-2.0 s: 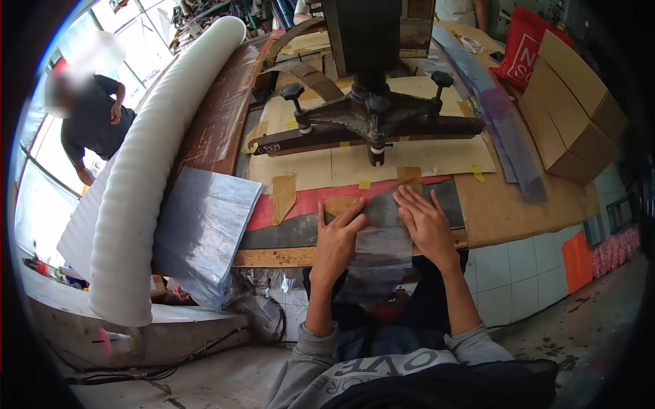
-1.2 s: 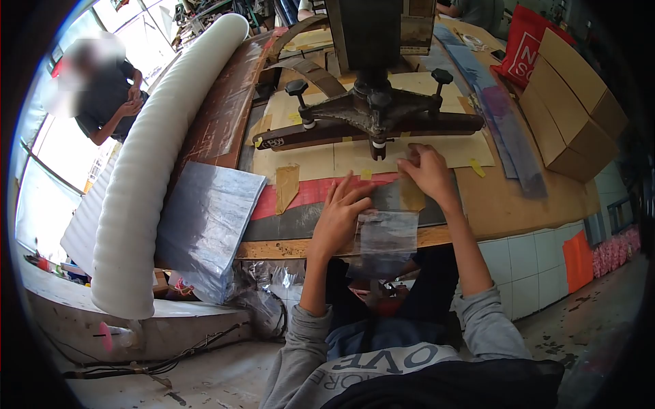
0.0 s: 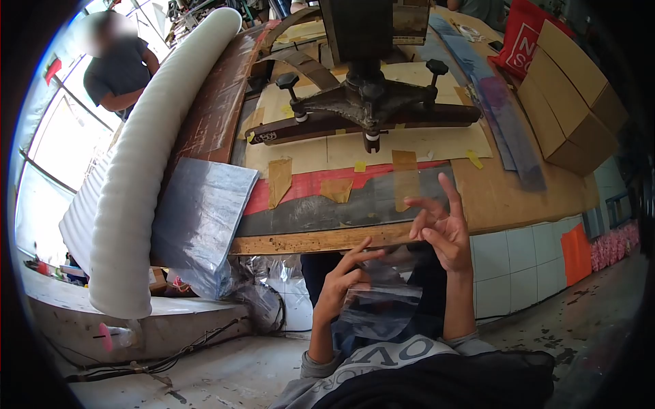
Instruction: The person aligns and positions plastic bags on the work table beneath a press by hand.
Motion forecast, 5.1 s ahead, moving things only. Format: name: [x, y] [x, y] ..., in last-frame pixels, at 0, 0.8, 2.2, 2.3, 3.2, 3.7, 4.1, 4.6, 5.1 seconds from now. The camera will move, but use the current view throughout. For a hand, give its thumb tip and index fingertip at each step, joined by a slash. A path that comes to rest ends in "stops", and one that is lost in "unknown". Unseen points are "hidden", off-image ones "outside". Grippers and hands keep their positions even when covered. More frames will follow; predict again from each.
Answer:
strip of clear plastic bags: [387, 281] [395, 283] [392, 313] [393, 314] [390, 284] [402, 261] [399, 256] stops
left hand: [373, 288]/[364, 283] [382, 277]/[376, 271] [378, 305]/[377, 303] [379, 312]/[376, 309] [387, 261]/[386, 258] [394, 282]/[395, 280] [393, 297]/[394, 298] [387, 293]/[388, 295] [387, 293]/[389, 296]
right hand: [424, 231]/[437, 175] [444, 228]/[451, 186] [400, 296]/[409, 260] [397, 309]/[409, 269] [421, 286]/[417, 274] [412, 255]/[428, 223] [402, 215]/[405, 190] [387, 216]/[390, 191] [390, 216]/[383, 194]

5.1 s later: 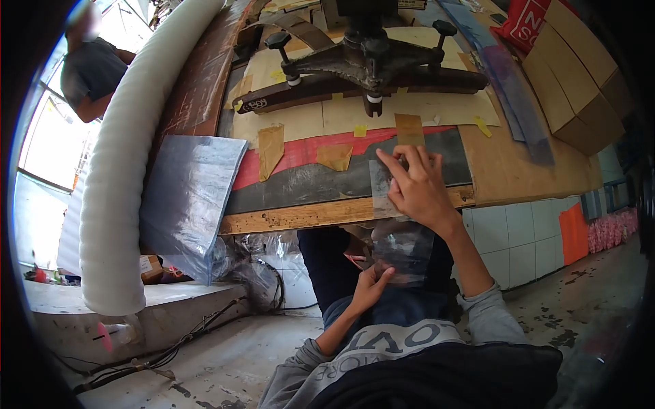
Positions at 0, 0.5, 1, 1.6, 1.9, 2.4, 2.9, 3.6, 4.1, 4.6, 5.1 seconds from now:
strip of clear plastic bags: [399, 230] [399, 231] [400, 230] [402, 218] [401, 216] [400, 215] [400, 217] [400, 220] [398, 219] [399, 220] [396, 224]
left hand: [392, 269]/[393, 272] [391, 266]/[392, 271] [392, 269]/[388, 262] [392, 236]/[372, 180] [390, 234]/[371, 179] [391, 233]/[372, 177] [390, 235]/[372, 179] [384, 231]/[393, 228] [385, 231]/[394, 225] [384, 230]/[392, 224] [383, 230]/[389, 220]
right hand: [396, 185]/[387, 161] [395, 185]/[376, 161] [394, 185]/[377, 161] [392, 167]/[380, 144] [405, 162]/[399, 138] [413, 165]/[414, 149] [419, 159]/[421, 151] [415, 197]/[412, 193] [398, 159]/[400, 137] [395, 152]/[401, 141] [393, 197]/[394, 190]

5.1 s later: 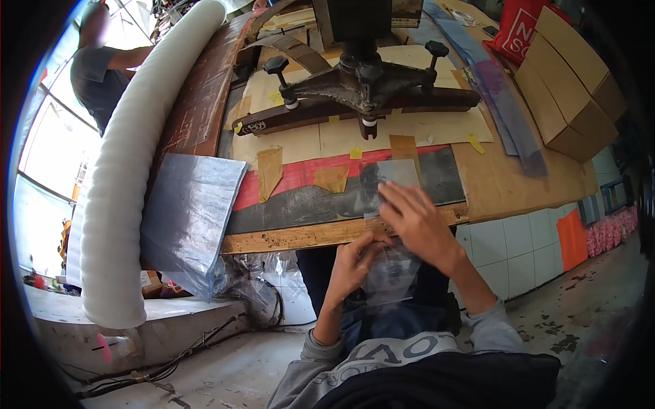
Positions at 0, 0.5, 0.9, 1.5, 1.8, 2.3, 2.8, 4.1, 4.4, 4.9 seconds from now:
strip of clear plastic bags: [392, 243] [395, 246] [395, 244] [396, 246] [391, 248] [397, 251] [397, 249] [396, 252] [396, 253] [390, 268]
left hand: [379, 248]/[385, 239] [380, 246]/[381, 235] [379, 248]/[384, 237] [381, 244]/[385, 237] [376, 248]/[371, 229] [380, 245]/[380, 233] [381, 246]/[381, 232] [371, 255]/[385, 237] [370, 255]/[385, 236] [369, 251]/[362, 230]
right hand: [388, 217]/[389, 210] [399, 237]/[392, 221] [388, 181]/[393, 158] [392, 173]/[391, 167] [402, 245]/[402, 237] [391, 180]/[393, 160] [390, 181]/[394, 166] [398, 182]/[392, 161] [401, 179]/[398, 175] [405, 284]/[408, 274]

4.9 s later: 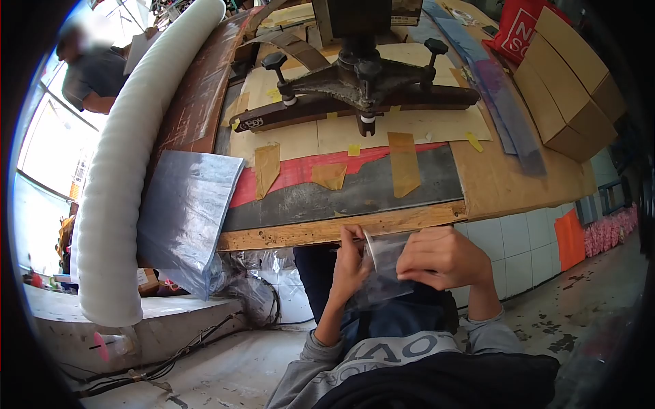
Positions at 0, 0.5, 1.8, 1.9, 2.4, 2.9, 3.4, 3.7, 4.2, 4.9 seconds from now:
strip of clear plastic bags: [388, 266] [384, 267] [401, 248] [402, 251] [391, 258] [386, 239] [382, 216] [382, 209] [381, 211] [377, 216]
left hand: [366, 249]/[359, 228] [371, 246]/[373, 221] [384, 265]/[396, 259] [389, 273]/[399, 270] [375, 277]/[371, 276] [370, 233]/[374, 232] [364, 207]/[370, 200] [367, 192]/[370, 182] [358, 187]/[370, 174] [354, 176]/[367, 164]
right hand: [404, 281]/[406, 271] [405, 294]/[408, 273] [408, 170]/[414, 135] [406, 172]/[408, 138] [409, 190]/[408, 154] [396, 174]/[398, 167] [395, 150]/[399, 148] [394, 136]/[397, 136] [397, 131]/[396, 128] [394, 125]/[394, 124]

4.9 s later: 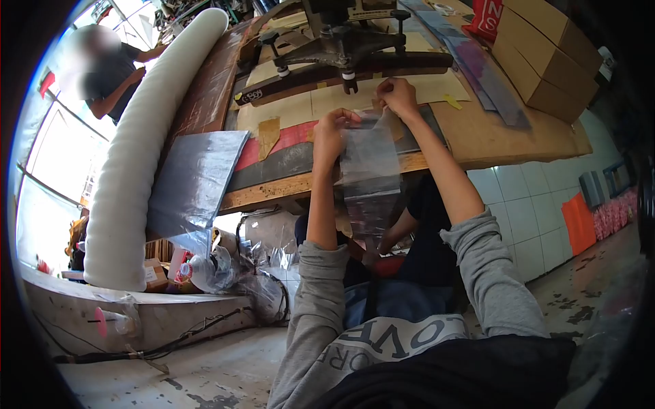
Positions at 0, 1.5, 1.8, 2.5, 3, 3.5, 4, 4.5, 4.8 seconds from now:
right hand: [378, 92]/[377, 92] [363, 124]/[371, 106] [362, 124]/[369, 108] [362, 123]/[371, 107] [361, 125]/[371, 106] [362, 125]/[371, 107] [362, 127]/[371, 108] [367, 125]/[372, 108] [371, 125]/[376, 108]

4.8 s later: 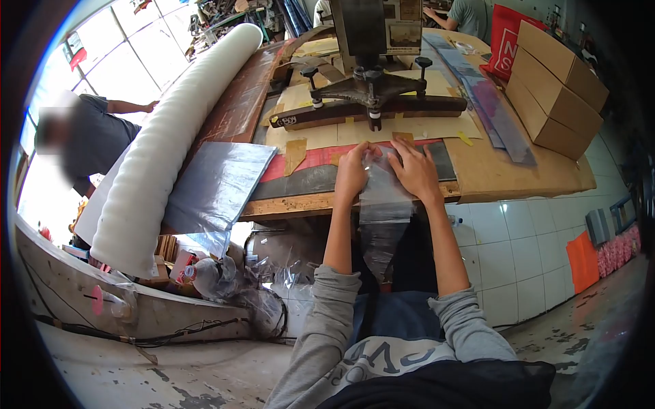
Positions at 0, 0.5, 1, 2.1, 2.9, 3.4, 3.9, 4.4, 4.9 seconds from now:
left hand: [365, 162]/[374, 152] [367, 162]/[375, 153] [370, 157]/[373, 151] [368, 159]/[369, 140] [365, 153]/[365, 142] [364, 149]/[366, 141] [362, 156]/[366, 147] [367, 176]/[373, 163] [370, 176]/[375, 162]

